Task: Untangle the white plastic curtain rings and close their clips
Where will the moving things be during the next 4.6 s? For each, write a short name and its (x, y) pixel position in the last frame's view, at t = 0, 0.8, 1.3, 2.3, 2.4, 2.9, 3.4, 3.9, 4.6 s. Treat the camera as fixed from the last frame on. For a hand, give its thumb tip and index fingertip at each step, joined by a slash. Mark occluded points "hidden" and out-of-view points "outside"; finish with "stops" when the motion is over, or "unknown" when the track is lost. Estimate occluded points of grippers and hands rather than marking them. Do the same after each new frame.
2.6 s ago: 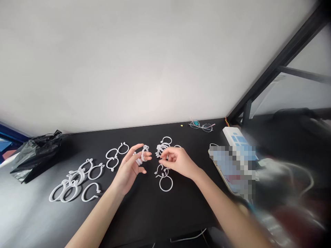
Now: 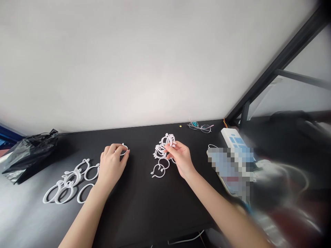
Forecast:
small bunch of white curtain rings: (170, 141) (157, 151) (153, 160) (145, 176) (147, 176) (159, 154) (147, 164) stops
white plastic curtain ring: (109, 155) (109, 155) (109, 155) (109, 155) (109, 155) (109, 155) (110, 155) (76, 158) hidden
white plastic curtain ring: (109, 164) (109, 164) (109, 164) (109, 164) (109, 164) (109, 164) (111, 164) (76, 160) hidden
left hand: (128, 151)/(127, 151) (154, 163)/(155, 165) (146, 163)/(148, 147) (146, 160)/(150, 162) (146, 159)/(151, 162) (134, 154)/(136, 151) (111, 161)/(113, 156) (80, 154)/(72, 145) (93, 171)/(91, 165)
right hand: (166, 145)/(167, 147) (153, 159)/(154, 158) (151, 167)/(150, 168) (138, 186)/(149, 189) (134, 200)/(151, 191) (154, 161)/(159, 165) (156, 158)/(158, 155) (162, 153)/(159, 154) (160, 155)/(158, 156)

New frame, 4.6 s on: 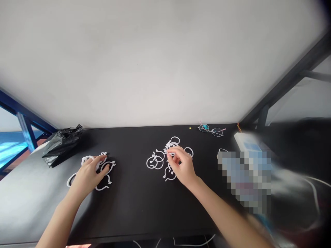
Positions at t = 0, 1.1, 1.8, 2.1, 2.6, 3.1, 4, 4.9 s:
large bunch of white curtain rings: (96, 164) (156, 158) (158, 157) (158, 158) (156, 159) (156, 158) (148, 151) (156, 159)
left hand: (108, 163)/(107, 158) (158, 161)/(153, 143) (158, 157)/(155, 142) (159, 158)/(157, 144) (157, 155)/(156, 147) (161, 160)/(157, 146) (153, 151)/(149, 142) (159, 160)/(163, 153)
right hand: (169, 155)/(167, 155) (159, 167)/(160, 159) (167, 161)/(162, 156) (165, 161)/(161, 157) (162, 162)/(160, 158) (164, 160)/(164, 153) (166, 154)/(168, 161) (161, 160)/(167, 162)

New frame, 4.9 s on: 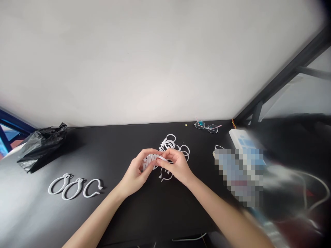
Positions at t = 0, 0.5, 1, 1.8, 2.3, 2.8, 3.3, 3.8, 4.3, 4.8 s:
left hand: (155, 161)/(159, 153) (157, 164)/(162, 155) (157, 165)/(163, 154) (157, 165)/(166, 160) (157, 165)/(165, 162) (156, 166)/(165, 163) stops
right hand: (157, 160)/(164, 162) (157, 160)/(164, 162) (157, 161)/(164, 162) (157, 163)/(158, 165) (158, 164)/(161, 168) (158, 164)/(163, 169) stops

